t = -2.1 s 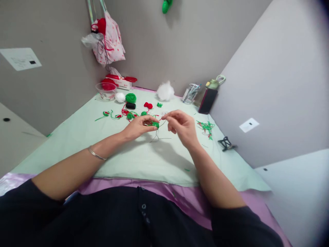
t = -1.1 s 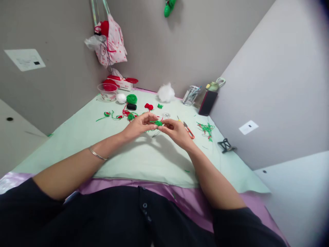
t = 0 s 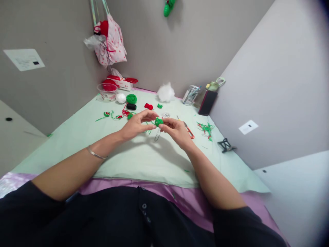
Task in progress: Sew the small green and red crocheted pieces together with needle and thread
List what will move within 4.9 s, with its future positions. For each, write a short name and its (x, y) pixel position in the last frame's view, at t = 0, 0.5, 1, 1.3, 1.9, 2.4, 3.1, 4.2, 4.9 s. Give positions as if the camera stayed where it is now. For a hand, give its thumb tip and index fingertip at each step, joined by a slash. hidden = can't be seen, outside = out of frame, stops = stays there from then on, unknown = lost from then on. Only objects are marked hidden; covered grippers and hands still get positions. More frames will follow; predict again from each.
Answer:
small green crocheted piece: (159, 122) (148, 115) (152, 118) (154, 120) (154, 122) (155, 125) (155, 129) (152, 124) (148, 118)
sewing needle with dark thread: (162, 123) (191, 111) (171, 115) (162, 121) (160, 123) (159, 124) (158, 126) (212, 97) (196, 128)
left hand: (158, 127)/(158, 118) (151, 114)/(146, 111) (153, 117)/(157, 114) (154, 119)/(158, 115) (154, 124)/(158, 119) (155, 128)/(158, 121) (159, 133)/(157, 128) (154, 128)/(157, 120) (151, 122)/(151, 115)
right hand: (158, 126)/(158, 125) (192, 108)/(191, 101) (175, 115)/(174, 116) (164, 123)/(162, 124) (164, 125)/(161, 127) (161, 126)/(160, 127) (161, 125)/(159, 126) (210, 101)/(207, 106) (198, 126)/(194, 129)

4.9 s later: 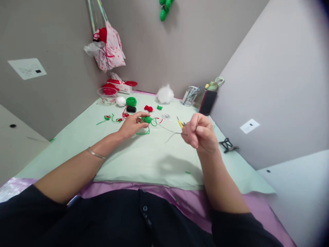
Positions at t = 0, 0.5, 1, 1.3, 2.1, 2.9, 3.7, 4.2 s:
small green crocheted piece: (147, 120) (148, 118) (152, 119) (152, 119) (151, 119) (153, 121) (155, 124) (157, 129)
sewing needle with dark thread: (194, 129) (169, 160) (157, 127) (157, 127) (156, 127) (155, 126) (157, 128) (160, 125)
left hand: (151, 125)/(150, 117) (153, 121)/(148, 115) (153, 122)/(151, 118) (154, 123)/(150, 118) (155, 124)/(147, 118) (156, 124)/(152, 118) (158, 127)/(152, 123) (161, 133)/(159, 127)
right hand: (196, 127)/(193, 130) (169, 159)/(168, 158) (158, 129)/(158, 131) (158, 130)/(157, 132) (157, 129)/(157, 131) (155, 128)/(156, 130) (156, 129)/(160, 125) (161, 124)/(162, 125)

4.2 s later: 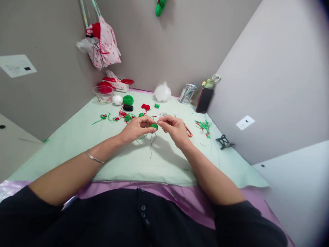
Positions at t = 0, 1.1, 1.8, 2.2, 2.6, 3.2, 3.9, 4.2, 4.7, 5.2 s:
small green crocheted piece: (154, 127) (152, 133) (152, 123) (150, 120) (149, 119) (149, 121) (149, 121) (150, 121) (151, 124) (153, 128)
sewing needle with dark thread: (157, 123) (206, 104) (176, 109) (172, 113) (153, 127) (153, 127) (153, 127) (153, 126) (154, 127) (157, 124)
left hand: (158, 131)/(156, 126) (154, 137)/(155, 132) (150, 122)/(154, 118) (148, 118)/(151, 116) (150, 121)/(149, 116) (150, 123)/(148, 117) (151, 122)/(147, 118) (151, 122)/(147, 119) (154, 127)/(148, 123) (157, 132)/(154, 127)
right hand: (158, 122)/(159, 123) (202, 100)/(206, 106) (177, 111)/(175, 111) (173, 112)/(172, 114) (155, 130)/(155, 131) (155, 130)/(155, 131) (154, 129)/(154, 130) (154, 128)/(153, 129) (153, 127)/(158, 126) (157, 123)/(159, 124)

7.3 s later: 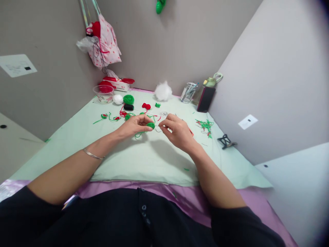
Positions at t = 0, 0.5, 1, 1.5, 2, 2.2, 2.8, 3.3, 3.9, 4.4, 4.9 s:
small green crocheted piece: (151, 126) (152, 125) (153, 127) (154, 127) (153, 128) (153, 126) (147, 124) (144, 119) (144, 118) (145, 119) (147, 120)
sewing needle with dark thread: (158, 126) (156, 126) (157, 127) (158, 126) (156, 126) (155, 125) (168, 118) (178, 116) (171, 119) (179, 136) (166, 152)
left hand: (155, 130)/(153, 125) (155, 131)/(152, 123) (156, 133)/(153, 125) (157, 132)/(152, 126) (156, 132)/(151, 126) (157, 132)/(152, 126) (153, 128)/(144, 123) (150, 122)/(142, 116) (151, 122)/(151, 117) (151, 124)/(150, 118) (152, 124)/(154, 117)
right hand: (162, 126)/(159, 129) (157, 127)/(158, 128) (157, 127)/(158, 130) (158, 126)/(159, 127) (158, 127)/(157, 127) (157, 126)/(154, 126) (171, 116)/(170, 121) (180, 117)/(179, 118) (173, 118)/(171, 121) (183, 136)/(178, 136) (170, 153)/(165, 153)

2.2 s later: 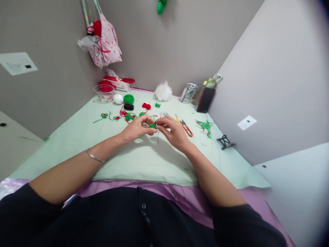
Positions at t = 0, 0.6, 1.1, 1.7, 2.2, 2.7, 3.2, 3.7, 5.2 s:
small green crocheted piece: (153, 126) (147, 123) (144, 118) (145, 118) (145, 119) (147, 120) stops
sewing needle with dark thread: (156, 125) (168, 118) (179, 117) (171, 119) (180, 136) (167, 152) (164, 149) (155, 124) (154, 125)
left hand: (158, 132)/(152, 126) (154, 128)/(145, 123) (151, 121)/(143, 116) (152, 121)/(151, 116) (151, 123)/(151, 118) (152, 124)/(154, 117) (153, 125)/(151, 117) stops
right hand: (158, 126)/(155, 126) (171, 116)/(171, 121) (180, 117)/(180, 118) (174, 118)/(171, 121) (183, 136)/(178, 136) (170, 153)/(166, 153) (168, 151)/(165, 151) (157, 125)/(157, 126) (155, 127)/(156, 127)

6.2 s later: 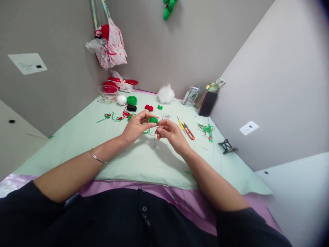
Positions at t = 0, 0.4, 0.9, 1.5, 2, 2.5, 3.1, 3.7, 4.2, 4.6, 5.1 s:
small green crocheted piece: (153, 121) (154, 125) (157, 131) (157, 137) (153, 127) (154, 125) (155, 122) (155, 122) (156, 123) (155, 125) (156, 128)
sewing needle with dark thread: (156, 127) (159, 123) (160, 129) (188, 108) (190, 109) (184, 113) (161, 126) (161, 126) stops
left hand: (158, 125)/(156, 120) (159, 129)/(158, 124) (160, 134)/(160, 130) (159, 141)/(161, 137) (156, 131)/(157, 125) (157, 128)/(157, 123) (156, 123)/(158, 119) (157, 123)/(158, 120) (158, 125)/(158, 121) (159, 128)/(158, 122) (160, 133)/(158, 128)
right hand: (156, 129)/(159, 126) (161, 125)/(161, 125) (161, 128)/(162, 130) (185, 108)/(188, 114) (190, 109)/(190, 110) (187, 114)/(184, 113) (164, 127)/(163, 130) (163, 128)/(163, 131) (161, 128)/(161, 130) (159, 129)/(161, 128) (161, 128)/(160, 131)

